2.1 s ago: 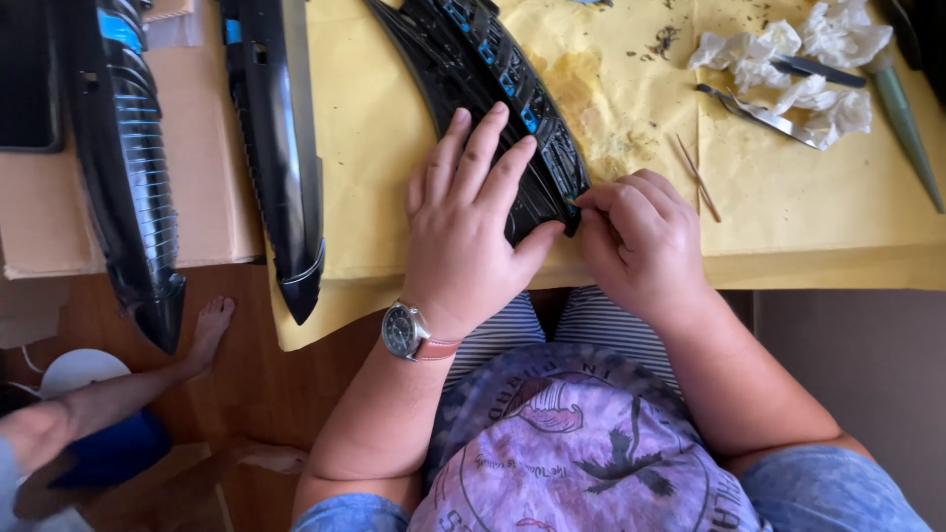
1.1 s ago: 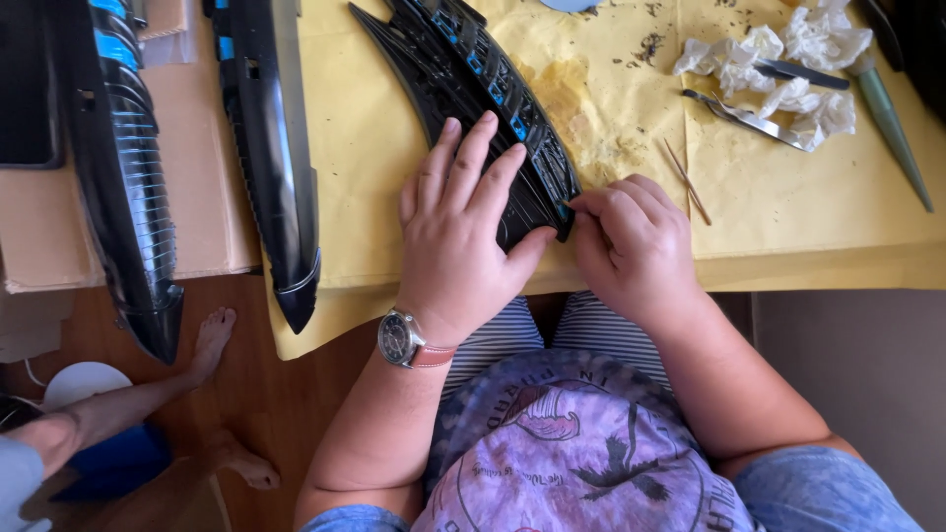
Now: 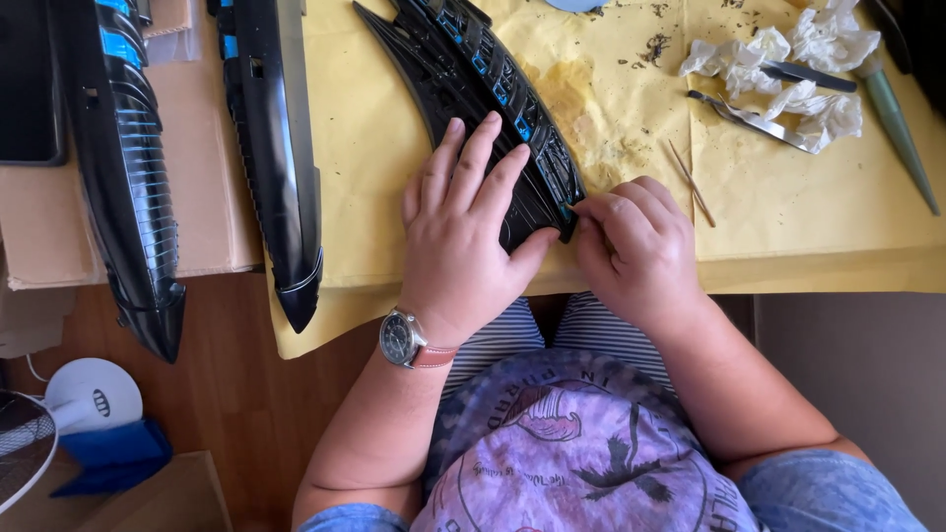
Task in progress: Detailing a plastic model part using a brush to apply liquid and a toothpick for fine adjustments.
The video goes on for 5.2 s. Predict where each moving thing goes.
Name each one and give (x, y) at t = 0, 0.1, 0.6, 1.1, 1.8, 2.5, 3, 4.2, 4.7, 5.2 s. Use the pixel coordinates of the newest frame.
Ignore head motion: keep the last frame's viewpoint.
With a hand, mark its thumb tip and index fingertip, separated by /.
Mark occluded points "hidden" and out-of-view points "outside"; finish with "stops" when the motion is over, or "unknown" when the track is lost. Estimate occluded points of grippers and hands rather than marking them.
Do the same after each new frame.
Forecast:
wooden toothpick: (572, 207) (572, 207) (569, 205) (572, 206) (575, 207) (571, 207) (574, 205) (615, 207) (582, 209) (582, 212)

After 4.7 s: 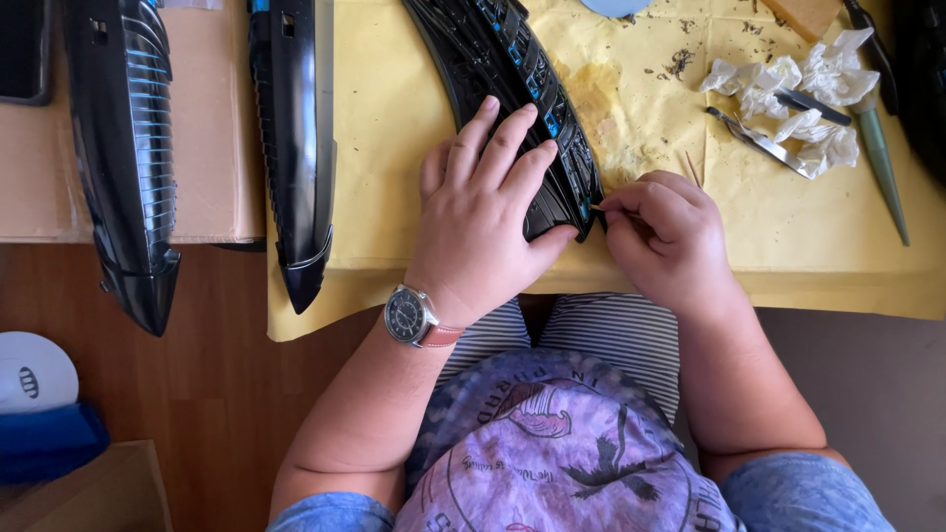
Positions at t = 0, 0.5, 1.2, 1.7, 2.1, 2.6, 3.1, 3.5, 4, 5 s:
wooden toothpick: (600, 208) (600, 212) (598, 203) (600, 202) (598, 199) (600, 197) (590, 193) stops

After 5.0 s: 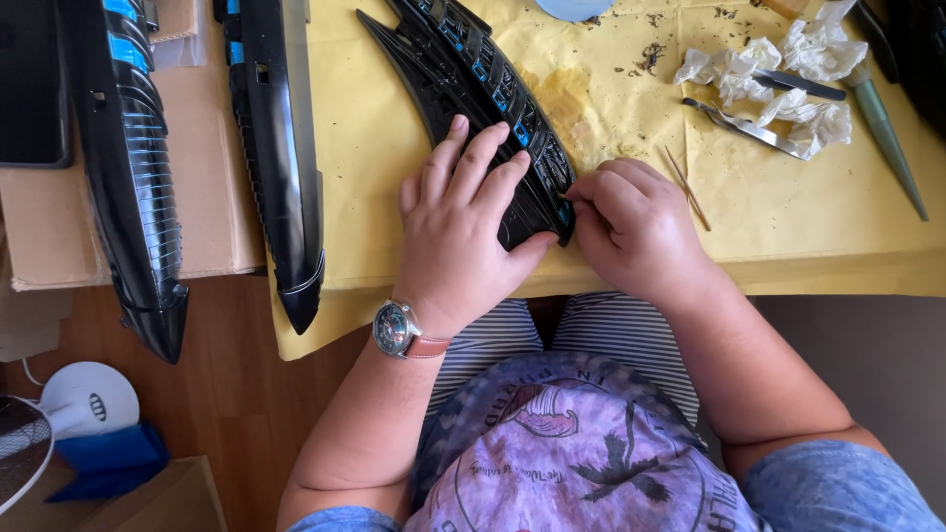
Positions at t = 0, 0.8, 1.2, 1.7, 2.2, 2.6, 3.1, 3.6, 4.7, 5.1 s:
wooden toothpick: (566, 195) (606, 181) stops
curved metal tweezers: (745, 130) (733, 120) (770, 112) (812, 76) (760, 104) (819, 82) (847, 95) (924, 84) (609, 218) (608, 218)
left hand: (551, 237)/(524, 161) (547, 234)/(528, 163) (550, 235)/(529, 164) (550, 235)/(527, 161) (552, 234)/(528, 162) (549, 234)/(526, 161) (612, 221)/(584, 169) (787, 50)/(763, 90) (538, 215)/(529, 170) (538, 215)/(528, 173)
right hand: (589, 197)/(577, 196) (755, 125)/(751, 117) (788, 117)/(790, 106) (837, 114)/(842, 93) (778, 121)/(775, 92) (838, 104)/(814, 91) (879, 111)/(851, 105) (937, 115)/(909, 116) (600, 217)/(602, 207) (597, 216)/(596, 208)

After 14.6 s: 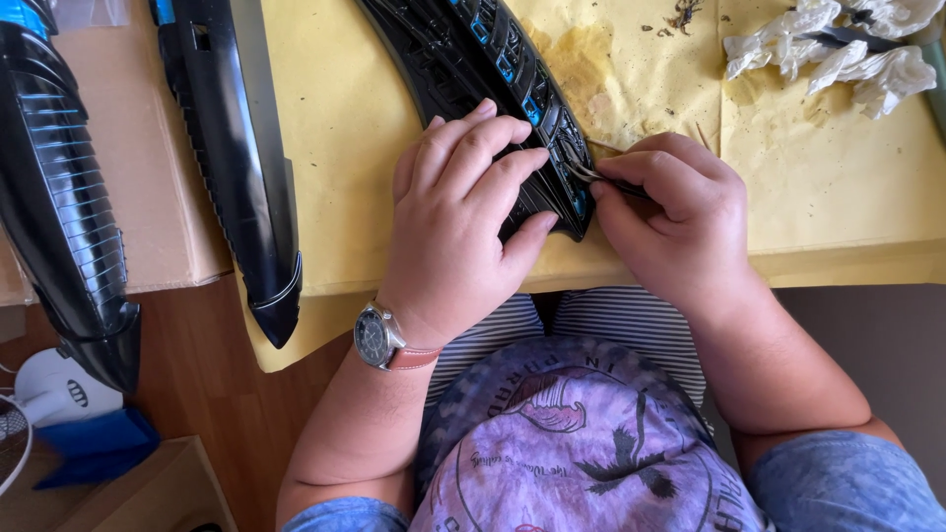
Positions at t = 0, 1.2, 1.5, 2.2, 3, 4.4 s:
wooden toothpick: (609, 146) (609, 146) (609, 146) (609, 146) (609, 146) (712, 140)
curved metal tweezers: (618, 183) (612, 173) (615, 177) (613, 174) (613, 175) (795, 138)
right hand: (604, 179)/(604, 172) (595, 166)/(595, 159) (599, 173)/(597, 166) (597, 168)/(594, 163) (599, 169)/(595, 165) (669, 143)/(674, 148)

